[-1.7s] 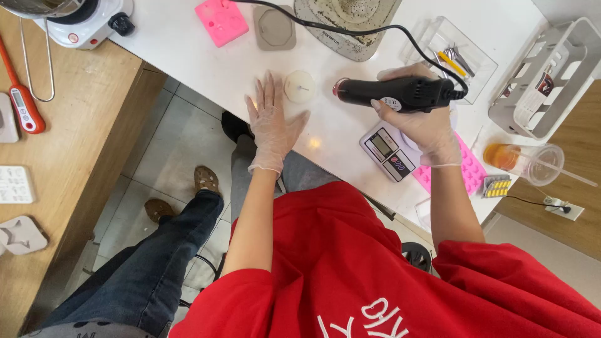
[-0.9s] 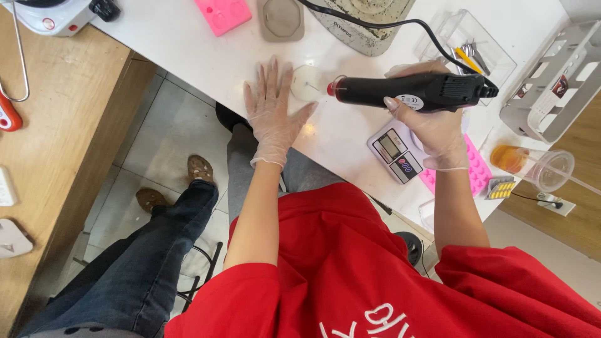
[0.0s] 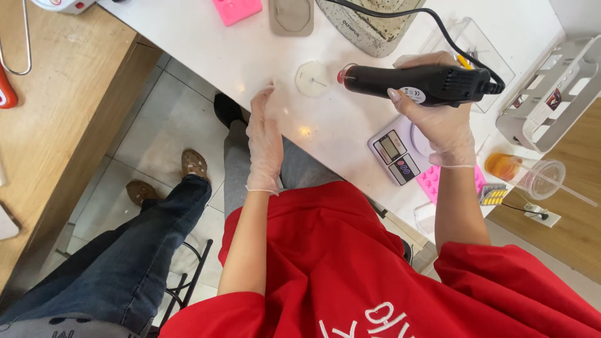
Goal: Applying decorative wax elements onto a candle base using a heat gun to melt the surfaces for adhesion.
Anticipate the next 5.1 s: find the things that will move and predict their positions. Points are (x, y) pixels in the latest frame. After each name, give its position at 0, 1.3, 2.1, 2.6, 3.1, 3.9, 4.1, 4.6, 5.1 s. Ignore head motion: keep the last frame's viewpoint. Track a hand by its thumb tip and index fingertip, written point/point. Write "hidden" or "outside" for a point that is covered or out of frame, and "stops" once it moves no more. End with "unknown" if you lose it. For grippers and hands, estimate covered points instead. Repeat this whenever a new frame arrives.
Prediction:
black heat gun with red nozzle: (413, 83) (460, 47) (371, 26) (355, 37) (350, 30) (355, 43) (350, 47) (352, 38) (350, 37)
left hand: (271, 108)/(276, 90) (273, 113)/(278, 83) (274, 111)/(277, 78) (274, 103)/(280, 73) (280, 93)/(282, 64) (290, 83)/(290, 64) (303, 74)/(302, 54) (310, 67)/(326, 62) (321, 56)/(326, 41)
right hand: (393, 100)/(407, 70) (516, 31)/(460, 16) (358, 42)/(381, 13) (330, 34)/(346, 4) (319, 21)/outside (370, 72)/(385, 46) (366, 66)/(375, 28) (360, 49)/(375, 19) (360, 54)/(377, 20)

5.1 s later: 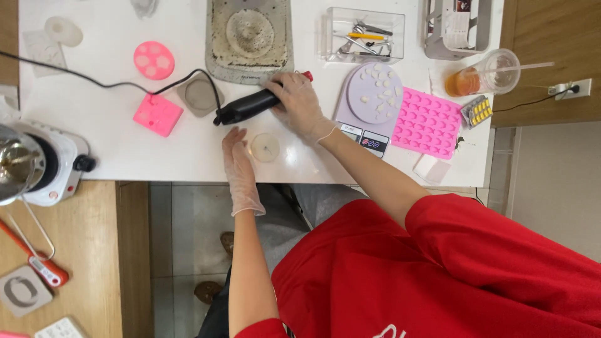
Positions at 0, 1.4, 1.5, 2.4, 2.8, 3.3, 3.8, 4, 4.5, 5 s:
black heat gun with red nozzle: (261, 100) (273, 93) stops
small white wax petal: hidden hidden hidden hidden hidden (419, 74) (441, 71) (428, 77) (310, 116) (290, 117)
black woven round stool: hidden (434, 317) (434, 317) (423, 269) (414, 259) stops
left hand: (240, 140)/(239, 125) (250, 134)/(261, 135) (248, 137)/(257, 137) (250, 130)/(257, 124) (254, 126)/(261, 116) (249, 126)/(257, 119) (248, 134)/(256, 126) (247, 135)/(257, 127) (240, 132)/(247, 122) (238, 130)/(244, 119)
right hand: (273, 110)/(265, 84) (398, 231)/(403, 225) (424, 221)/(427, 213) (450, 227)/(448, 240) (450, 94)/(456, 80) (418, 76)/(421, 62) (440, 77)/(447, 59) (432, 78)/(439, 61) (309, 119)/(314, 107) (294, 118)/(297, 106)

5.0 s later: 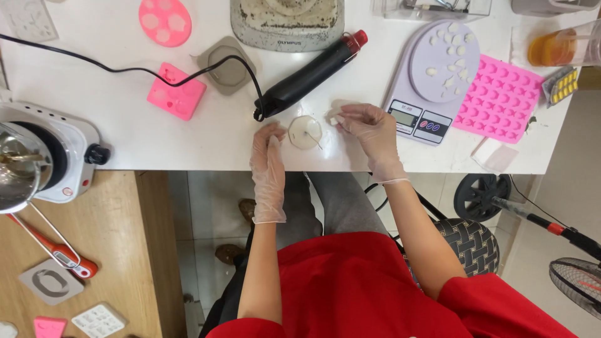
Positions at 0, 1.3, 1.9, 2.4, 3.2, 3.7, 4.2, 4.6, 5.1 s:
black heat gun with red nozzle: (310, 76) (310, 76) (310, 76) (294, 37) (346, 42) (364, 56) (363, 59) (389, 66) (381, 80)
small white wax petal: (333, 121) (335, 112) (275, 151) (250, 168) (260, 166) (263, 158) stops
left hand: (273, 138)/(280, 123) (263, 137)/(279, 124) (253, 146)/(278, 131) (232, 170)/(253, 150) (246, 169)/(264, 151) (249, 156)/(265, 140) (253, 163)/(267, 147) (250, 162)/(261, 146) (249, 159)/(263, 145)
right hand: (339, 123)/(342, 107) (336, 110)/(343, 87) (330, 98)/(329, 73) (313, 71)/(281, 5) (350, 7)/(308, 17) (353, 25)/(333, 39) (322, 67)/(331, 49) (345, 90)/(349, 69) (332, 111)/(340, 84)

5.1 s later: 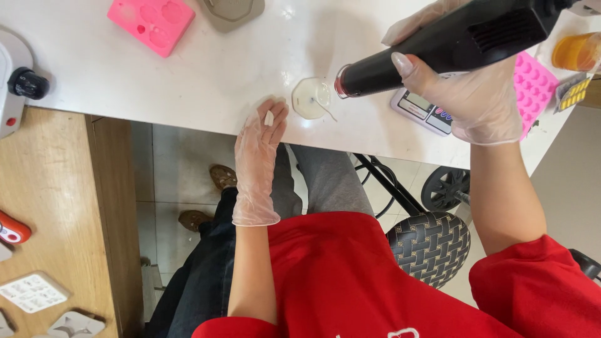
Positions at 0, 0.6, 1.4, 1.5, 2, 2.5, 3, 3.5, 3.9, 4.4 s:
black heat gun with red nozzle: (451, 45) (447, 38) (415, 37) (415, 35) (438, 10) (439, 9) (443, 9) outside (333, 17) (331, 23)
small white wax petal: (269, 118) (270, 119) (272, 119) (272, 118) (276, 120) (275, 120) (274, 120) (274, 119) (275, 109) (282, 96)
left hand: (256, 116)/(272, 102) (260, 119)/(273, 104) (263, 121)/(276, 103) (264, 120)/(276, 103) (266, 120)/(281, 104) (265, 124)/(280, 104) (264, 123)/(278, 106) (263, 119)/(279, 103) (254, 111)/(278, 91) (250, 96)/(284, 76)
right hand: (390, 72)/(413, 35) (397, 58)/(415, 21) (510, 12)/(393, 7) (485, 13)/outside outside outside outside outside (274, 46)/outside (281, 55)/outside

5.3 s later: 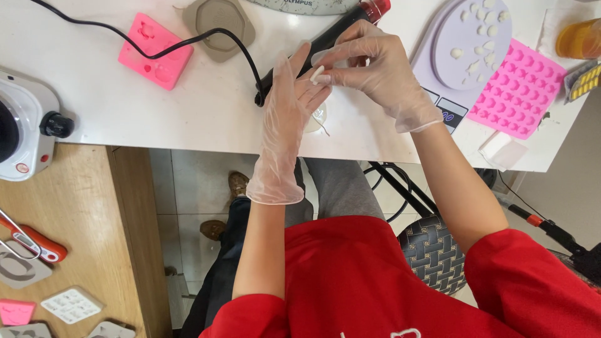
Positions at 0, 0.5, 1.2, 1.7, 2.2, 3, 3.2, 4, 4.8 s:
small white wax petal: (317, 73) (340, 78) (323, 91) (318, 92) (316, 91) (317, 103) stops
left hand: (278, 65)/(306, 43) (284, 98)/(300, 79) (262, 129)/(266, 114) stops
right hand: (320, 81)/(322, 63) (345, 86)/(350, 74) (332, 94)/(331, 83) (325, 92)/(324, 82) (322, 92)/(321, 82) (331, 109)/(344, 100) (330, 134)/(345, 127) (324, 137)/(339, 128) (322, 138)/(338, 130)

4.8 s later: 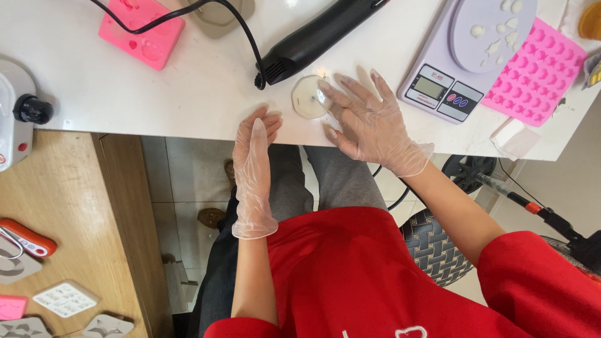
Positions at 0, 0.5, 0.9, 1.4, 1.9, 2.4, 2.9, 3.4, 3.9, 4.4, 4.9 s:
left hand: (259, 121)/(267, 107) (260, 121)/(268, 107) (260, 121)/(267, 108) (286, 118)/(290, 109) (271, 90)/(276, 88) (242, 102)/(241, 107) (244, 98)/(239, 100) (242, 97)/(240, 102) (243, 104)/(244, 105) (239, 101)/(240, 101) (238, 96)/(241, 101)
right hand: (326, 129)/(343, 120) (329, 127)/(341, 118) (343, 132)/(351, 119) (493, 101)/(499, 87) (534, 84)/(549, 63) (524, 71)/(533, 59) (513, 63)/(531, 49) (496, 77)/(515, 57) (503, 76)/(524, 60) (494, 82)/(516, 72) (489, 78)/(514, 60)

